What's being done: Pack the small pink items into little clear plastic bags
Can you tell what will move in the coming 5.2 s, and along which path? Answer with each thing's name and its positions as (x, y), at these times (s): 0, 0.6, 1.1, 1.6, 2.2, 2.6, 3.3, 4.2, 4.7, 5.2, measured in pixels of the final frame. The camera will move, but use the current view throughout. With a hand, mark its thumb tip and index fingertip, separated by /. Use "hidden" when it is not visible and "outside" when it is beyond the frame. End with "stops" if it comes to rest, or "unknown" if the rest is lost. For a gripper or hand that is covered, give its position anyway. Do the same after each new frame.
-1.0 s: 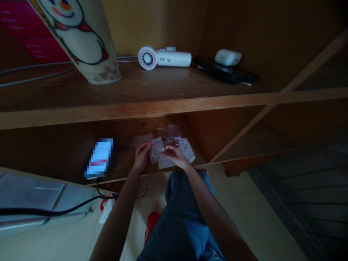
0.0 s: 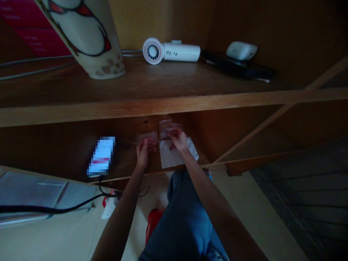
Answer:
small clear plastic zip bag: hidden hidden (148, 139) (151, 138) (153, 138) (169, 147) (169, 150) stops
left hand: (146, 140)/(152, 139) (148, 140)/(152, 140) (151, 142)/(151, 137) (155, 145)/(156, 131) (159, 146)/(158, 132) (174, 155)/(175, 143) (173, 156)/(172, 143) (171, 154)/(171, 144) stops
right hand: (169, 133)/(170, 130) (170, 133)/(174, 128) (186, 140)/(185, 141) (184, 141)/(183, 141) (182, 140)/(182, 141) (173, 147)/(172, 149) (173, 149)/(172, 150) (184, 146)/(184, 146) (177, 149)/(174, 148) (178, 146)/(176, 144)

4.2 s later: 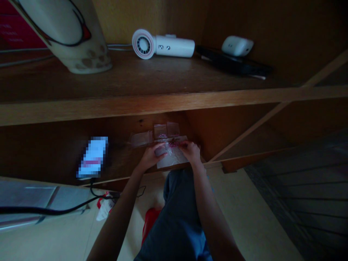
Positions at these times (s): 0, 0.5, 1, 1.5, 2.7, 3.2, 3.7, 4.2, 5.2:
right hand: (180, 145)/(180, 145) (172, 148)/(170, 147) (174, 145)/(171, 144) (178, 145)/(178, 144) (170, 149)/(168, 148) (176, 143)/(174, 143) (176, 146)/(176, 145) (178, 145)/(177, 145) (169, 149)/(168, 147)

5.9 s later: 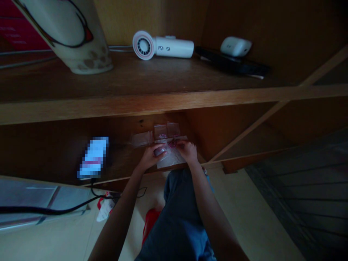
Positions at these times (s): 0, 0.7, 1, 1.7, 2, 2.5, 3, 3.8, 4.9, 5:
left hand: (166, 153)/(167, 145) (166, 153)/(167, 145) (166, 153)/(166, 145) (165, 152)/(166, 145) (163, 150)/(165, 145) (159, 146)/(164, 145) (155, 143)/(163, 143) (157, 145)/(164, 144) stops
right hand: (178, 145)/(176, 144) (178, 144)/(177, 145) (173, 145)/(172, 145) (177, 144)/(176, 143) (176, 146)/(176, 145) (175, 146)/(176, 146) (176, 147)/(176, 147) (170, 147)/(169, 148) (182, 140)/(180, 139) (182, 140)/(180, 139)

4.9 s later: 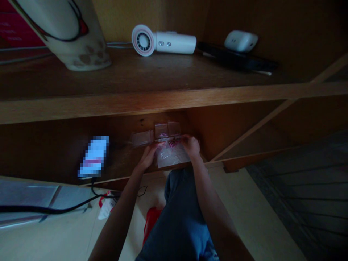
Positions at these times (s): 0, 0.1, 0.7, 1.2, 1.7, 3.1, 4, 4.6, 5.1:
left hand: (158, 145)/(166, 144) (158, 145)/(165, 144) (159, 145)/(166, 144) (159, 145)/(165, 143) (165, 150)/(166, 143) (163, 148)/(165, 142) (162, 147)/(162, 139) (161, 145)/(161, 147) (160, 145)/(158, 149)
right hand: (183, 139)/(181, 138) (182, 139)/(181, 138) (183, 139)/(181, 139) (174, 146)/(171, 146) (172, 146)/(170, 147) (174, 147)/(172, 147) (170, 148)/(168, 148) (172, 145)/(171, 142) (172, 145)/(172, 141)

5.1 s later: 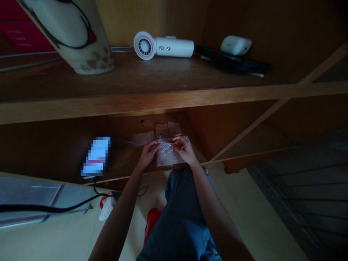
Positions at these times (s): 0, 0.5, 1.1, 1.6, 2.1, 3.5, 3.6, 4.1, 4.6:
small clear plastic zip bag: (165, 150) (166, 152) (165, 155) (164, 157) (164, 156) (159, 145) (158, 144) (160, 133) (161, 128)
left hand: (161, 145)/(159, 149) (164, 147)/(162, 150) (164, 149)/(163, 152) (165, 151)/(165, 151) (164, 149)/(164, 149) (153, 141)/(155, 143) (152, 141)/(153, 142) (158, 144)/(149, 131) (155, 142)/(153, 137)
right hand: (173, 145)/(172, 141) (171, 146)/(171, 140) (169, 148)/(167, 139) (168, 149)/(166, 139) (168, 147)/(168, 137) (166, 150)/(167, 136) (165, 150)/(168, 136) (169, 142)/(167, 140) (166, 135)/(164, 133)

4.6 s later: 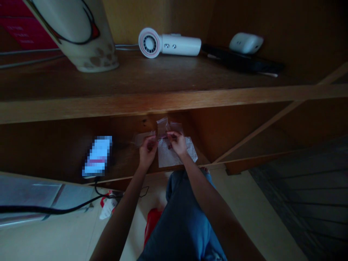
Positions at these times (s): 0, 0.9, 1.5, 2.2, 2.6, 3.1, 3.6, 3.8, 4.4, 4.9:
small clear plastic zip bag: (145, 138) (145, 138) (146, 139) (163, 150) (163, 148) (164, 148) (163, 147) (163, 147) (163, 148) (162, 145)
left hand: (157, 143)/(156, 137) (152, 142)/(153, 138) (151, 143)/(151, 139) (164, 150)/(166, 144) (167, 152)/(165, 139) (170, 154)/(165, 138) (169, 153)/(165, 138) (169, 153)/(164, 138) (168, 151)/(165, 141) (165, 148)/(163, 140)
right hand: (169, 135)/(166, 134) (168, 139)/(167, 134) (177, 142)/(175, 139) (167, 147)/(166, 145) (169, 149)/(167, 147) (170, 146)/(170, 145) (167, 148)/(167, 149) (167, 148)/(167, 149) (168, 147)/(168, 148) (173, 141)/(170, 142)

